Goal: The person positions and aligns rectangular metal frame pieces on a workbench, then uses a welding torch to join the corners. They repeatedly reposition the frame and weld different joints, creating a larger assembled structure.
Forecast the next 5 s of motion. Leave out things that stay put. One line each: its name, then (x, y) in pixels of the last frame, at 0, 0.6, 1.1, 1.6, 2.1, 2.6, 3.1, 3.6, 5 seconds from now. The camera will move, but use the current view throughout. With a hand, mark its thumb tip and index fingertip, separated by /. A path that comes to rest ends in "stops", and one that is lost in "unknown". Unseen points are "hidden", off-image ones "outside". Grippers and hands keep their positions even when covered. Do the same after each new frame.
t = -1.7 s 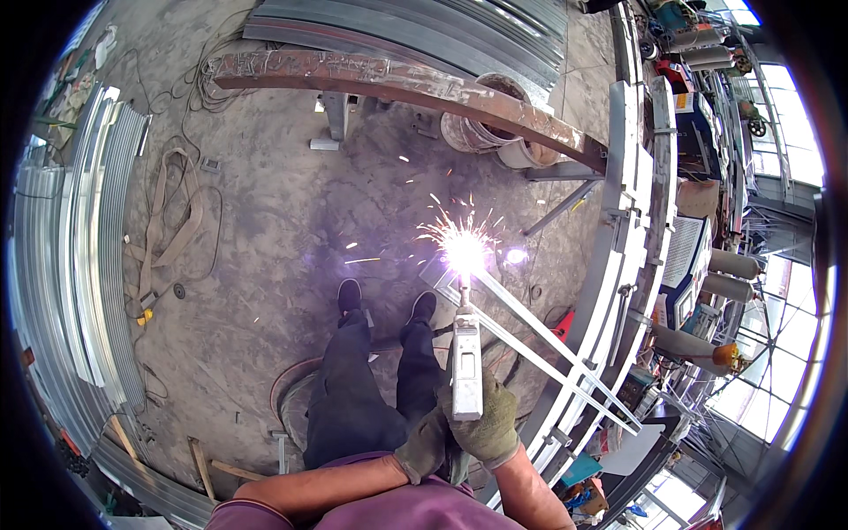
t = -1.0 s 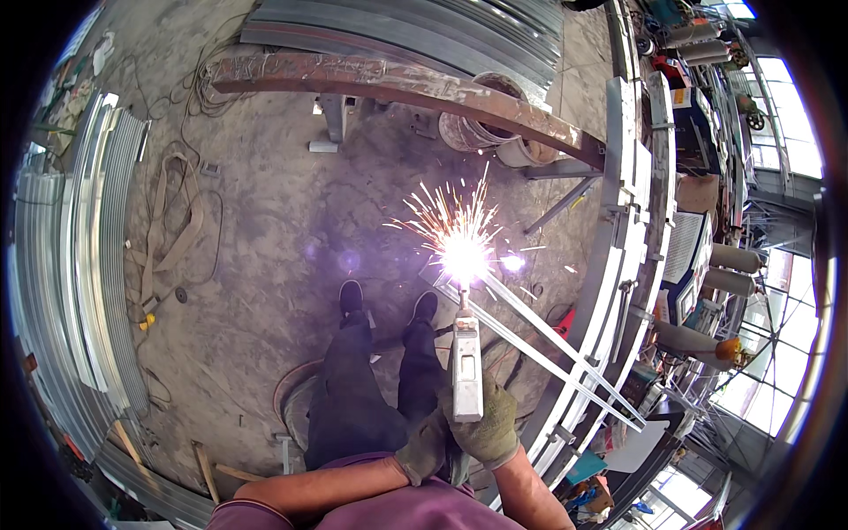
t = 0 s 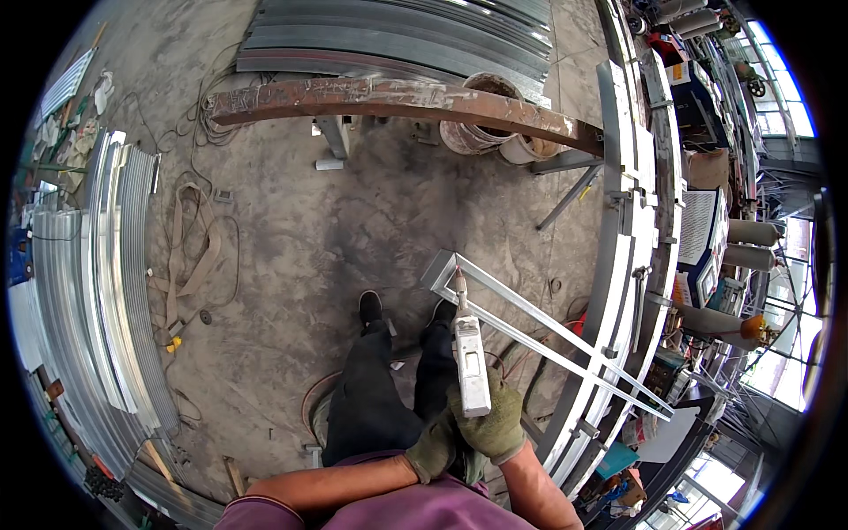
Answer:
silver handheld welding torch: (470, 360) (466, 358) (462, 354) (464, 356) (578, 357) (622, 350) (526, 405) (393, 378) (379, 351)
left hand: (460, 429)/(476, 404) (454, 420)/(471, 406) (453, 407)/(472, 408) (449, 403)/(470, 405) (520, 425)/(530, 394) (538, 424)/(534, 408) (407, 433)/(403, 428) (287, 398)/(279, 401) (269, 374)/(260, 381)
right hand: (449, 398)/(468, 375) (450, 394)/(459, 381) (447, 389)/(457, 378) (450, 390)/(462, 375) (552, 389)/(554, 383) (605, 364)/(604, 354) (492, 395)/(499, 390) (356, 365)/(362, 364) (345, 329)/(351, 336)

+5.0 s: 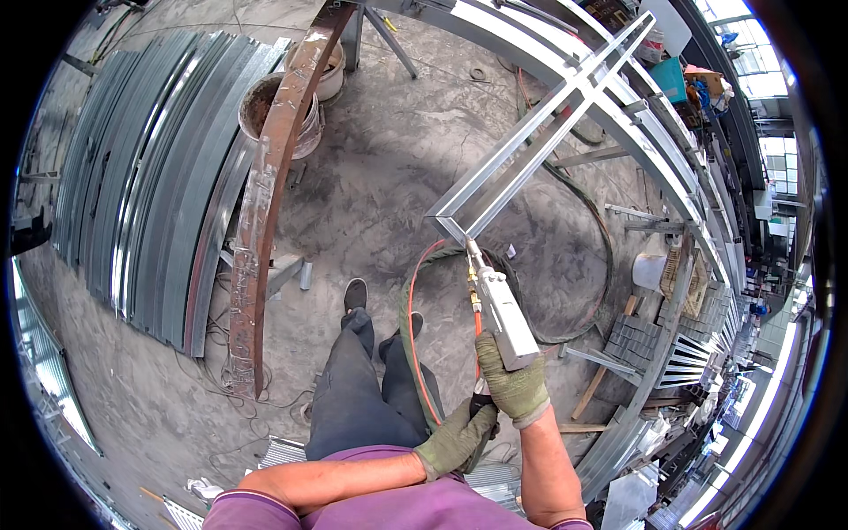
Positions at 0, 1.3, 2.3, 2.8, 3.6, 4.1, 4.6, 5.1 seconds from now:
silver handheld welding torch: (502, 313) (501, 316) (501, 323) (490, 332) (556, 343) (550, 328) (531, 313) (528, 288)
long narrow rectangular metal frame: (551, 122) (551, 122) (551, 122) (551, 122) (551, 122) (538, 119) (532, 139) (532, 139)
left hand: (494, 410)/(496, 413) (492, 412)/(494, 414) (493, 416)/(494, 421) (482, 415)/(488, 431) (488, 195)/(468, 137) (474, 183)/(461, 118) (418, 231)/(396, 214) (344, 200)/(323, 171)
right hand: (477, 344)/(483, 336) (475, 346)/(480, 341) (476, 354)/(481, 348) (470, 355)/(475, 348) (525, 357)/(527, 350) (523, 345)/(526, 332) (503, 334)/(510, 318) (496, 308)/(505, 292)

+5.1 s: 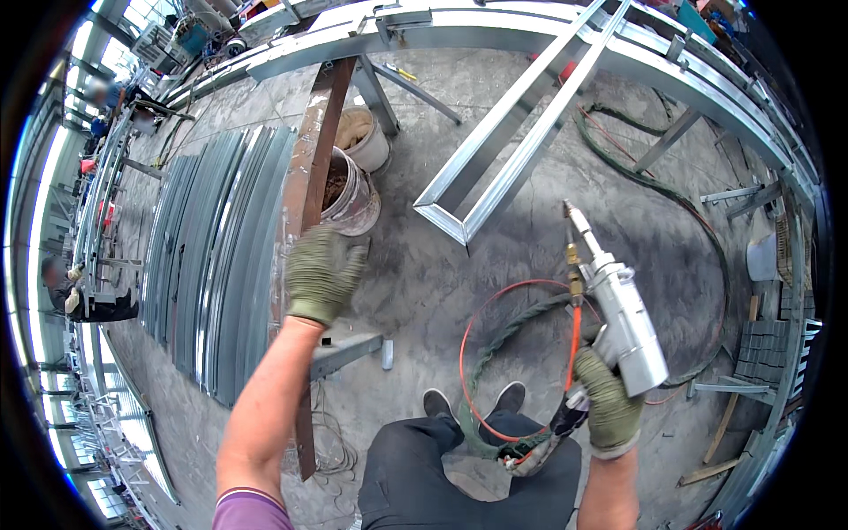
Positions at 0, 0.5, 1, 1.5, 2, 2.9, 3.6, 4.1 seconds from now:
silver handheld welding torch: (623, 318) (598, 289) (546, 300) (537, 298) stops
left hand: (369, 256)/(340, 228) (312, 259)/(264, 236) (307, 246)/(261, 223) stops
right hand: (580, 361)/(592, 334) (548, 319)/(561, 289) (513, 323)/(518, 311) (505, 321)/(512, 310) (503, 318)/(510, 306) (504, 317)/(510, 318) stops

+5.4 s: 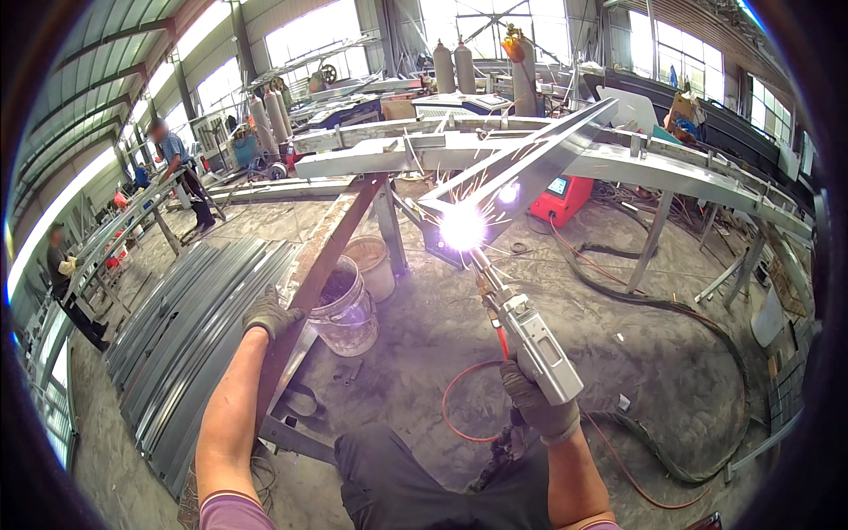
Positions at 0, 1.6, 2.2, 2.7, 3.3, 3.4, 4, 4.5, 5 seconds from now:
silver handheld welding torch: (535, 342) (535, 352) (534, 353) (534, 356) (532, 359) stops
right hand: (507, 368)/(511, 364) (506, 376)/(509, 370) (507, 379)/(509, 373) (507, 378)/(509, 374) (507, 383)/(509, 377) (507, 384)/(509, 376) stops

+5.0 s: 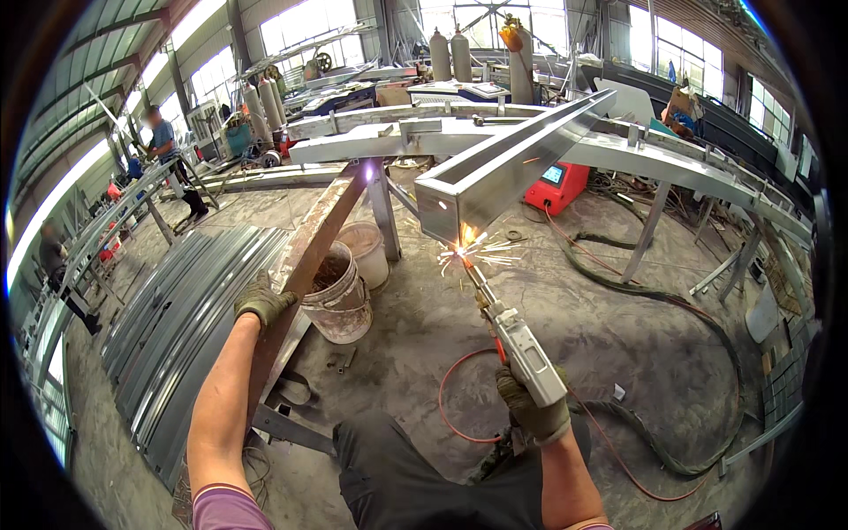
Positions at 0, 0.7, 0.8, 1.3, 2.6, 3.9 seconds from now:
silver handheld welding torch: (525, 351) (542, 331) (554, 336) (521, 368) (530, 364) (553, 340)
long narrow rectangular metal frame: (526, 143) (526, 143) (526, 143) (565, 137) (539, 146) (538, 145)
left hand: (294, 299)/(260, 270) (291, 238)/(260, 225) (346, 176)/(326, 172) (494, 209)/(457, 170) (496, 186)/(467, 162) (439, 189)/(428, 144)
right hand: (500, 378)/(504, 366) (520, 356)/(524, 349) (531, 361)/(538, 350) (504, 389)/(510, 382) (512, 385)/(521, 376) (527, 367)/(532, 356)

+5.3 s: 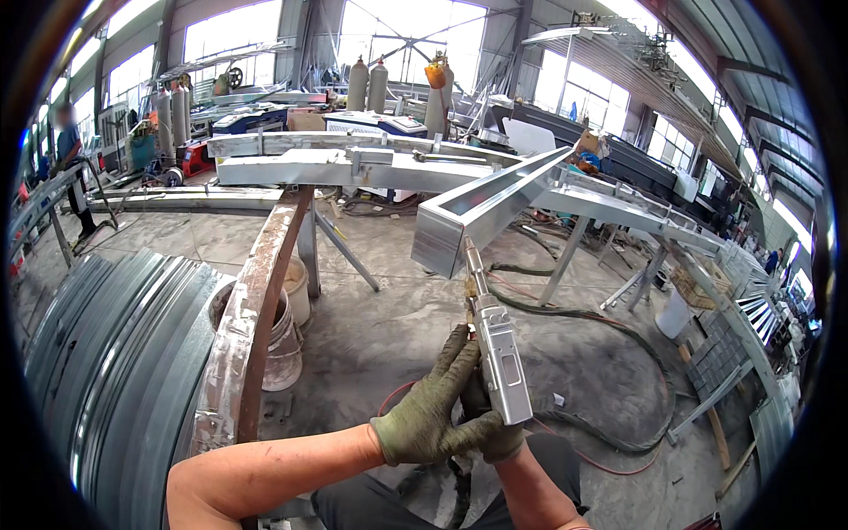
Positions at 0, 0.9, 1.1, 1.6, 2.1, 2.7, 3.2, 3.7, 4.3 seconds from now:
silver handheld welding torch: (498, 352) (492, 351) (490, 351) (493, 350) (491, 353) (490, 356) (490, 360) (488, 364) (489, 367)
left hand: (494, 427)/(481, 334) (492, 405)/(478, 332) (492, 404)/(475, 330) (493, 404)/(474, 330) (495, 406)/(477, 333) (494, 408)/(474, 337) stops
right hand: (477, 388)/(473, 377) (475, 372)/(469, 361) (477, 372)/(469, 363) (476, 374)/(469, 365) (484, 375)/(472, 359) (473, 382)/(469, 369) stops

